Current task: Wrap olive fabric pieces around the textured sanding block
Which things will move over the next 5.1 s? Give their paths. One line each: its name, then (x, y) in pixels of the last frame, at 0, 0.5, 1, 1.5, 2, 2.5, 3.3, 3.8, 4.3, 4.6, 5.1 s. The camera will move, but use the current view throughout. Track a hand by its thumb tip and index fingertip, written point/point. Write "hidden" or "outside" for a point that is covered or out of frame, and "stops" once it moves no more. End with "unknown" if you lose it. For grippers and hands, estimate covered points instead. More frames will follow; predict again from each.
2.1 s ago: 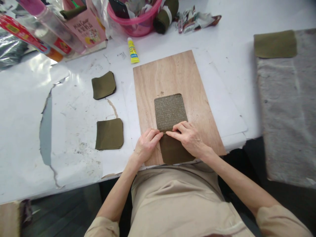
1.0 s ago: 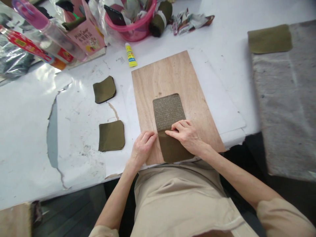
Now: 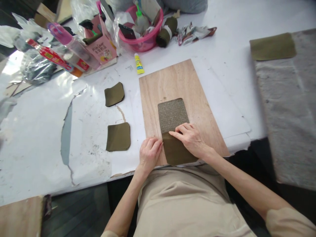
left hand: (161, 144)/(162, 142) (167, 145)/(173, 137) (161, 145)/(164, 137) (161, 141)/(162, 137) (163, 138)/(164, 135) (163, 139)/(165, 137) (161, 141)/(164, 136) (161, 141)/(165, 136) stops

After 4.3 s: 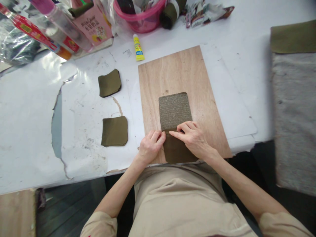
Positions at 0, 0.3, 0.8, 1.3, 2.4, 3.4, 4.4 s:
olive fabric piece: (179, 147) (179, 148) (179, 147) (179, 148) (179, 146) (178, 147) (174, 155)
left hand: (162, 139)/(166, 134) (161, 139)/(166, 134) (160, 141)/(165, 134) (156, 139)/(161, 135) (156, 142)/(159, 134) (163, 141)/(165, 136) (168, 144)/(169, 140)
right hand: (177, 135)/(172, 133) (177, 135)/(171, 133) (177, 135)/(171, 133) (177, 135)/(171, 133) (179, 132)/(172, 129) (185, 120)/(184, 116) (171, 138)/(173, 139)

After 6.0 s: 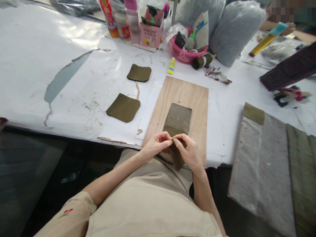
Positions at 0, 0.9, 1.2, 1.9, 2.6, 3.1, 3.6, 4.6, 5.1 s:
left hand: (175, 142)/(170, 144) (171, 137)/(167, 139) (166, 136)/(165, 134) (167, 137)/(167, 136) (167, 136)/(169, 133) (168, 135)/(168, 136) (165, 136)/(167, 136) stops
right hand: (176, 139)/(174, 141) (188, 144)/(187, 144) (184, 144)/(182, 146) (186, 147)/(190, 147) (178, 140)/(179, 137) (179, 138)/(177, 140) (180, 140)/(174, 138) (178, 141)/(173, 136) (177, 141)/(173, 137)

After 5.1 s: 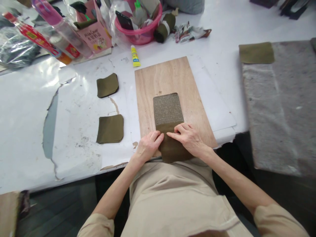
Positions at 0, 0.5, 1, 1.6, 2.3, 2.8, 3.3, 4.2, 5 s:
left hand: (160, 139)/(163, 135) (157, 141)/(161, 136) (162, 140)/(167, 134) (164, 142)/(171, 133) (165, 141)/(175, 133) (169, 140)/(178, 132) (171, 140)/(180, 132) (173, 139)/(183, 131) (174, 140)/(184, 132)
right hand: (174, 136)/(169, 133) (176, 135)/(168, 133) (180, 134)/(173, 132) (182, 134)/(175, 132) (187, 133)/(181, 132) (189, 133)/(184, 132) (190, 133)/(187, 133) (191, 133)/(188, 133) (194, 133)/(189, 131)

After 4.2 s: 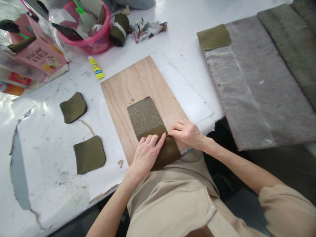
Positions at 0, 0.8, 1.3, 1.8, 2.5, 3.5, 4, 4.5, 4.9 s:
olive fabric piece: (165, 151) (165, 151) (165, 150) (165, 150) (164, 153) (153, 150) stops
left hand: (157, 145)/(164, 134) (159, 146)/(166, 135) (158, 146)/(166, 135) (156, 146)/(163, 138) (160, 142)/(161, 138) (149, 143)/(152, 138) (151, 144)/(153, 139) (152, 144)/(154, 139) (151, 144)/(154, 136)
right hand: (172, 135)/(170, 135) (174, 134)/(171, 133) (175, 134)/(169, 134) (173, 136)/(169, 133) (170, 138)/(171, 138) (162, 138)/(159, 136) (160, 137)/(161, 137) (162, 137)/(161, 137) (164, 138)/(160, 137)

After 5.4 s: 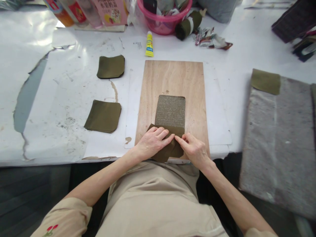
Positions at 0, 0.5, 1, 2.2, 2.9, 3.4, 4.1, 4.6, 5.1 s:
olive fabric piece: (161, 144) (162, 144) (161, 144) (151, 142) (108, 115) (110, 117) (103, 116) stops
olive fabric piece: (178, 149) (178, 149) (178, 149) (178, 149) (168, 141) stops
left hand: (166, 141)/(174, 135) (159, 137)/(165, 132) (159, 136)/(160, 135) (149, 128)/(149, 130) (94, 108)/(91, 105) (94, 110)/(95, 108) (162, 130)/(164, 126) (161, 129)/(159, 128) (161, 128)/(160, 127)
right hand: (183, 142)/(175, 137) (186, 143)/(178, 139) (173, 138)/(174, 136) (169, 129)/(170, 128) (172, 131)/(174, 129) (173, 129)/(171, 127) (169, 130)/(166, 130) (182, 132)/(184, 125) (182, 132)/(184, 126)

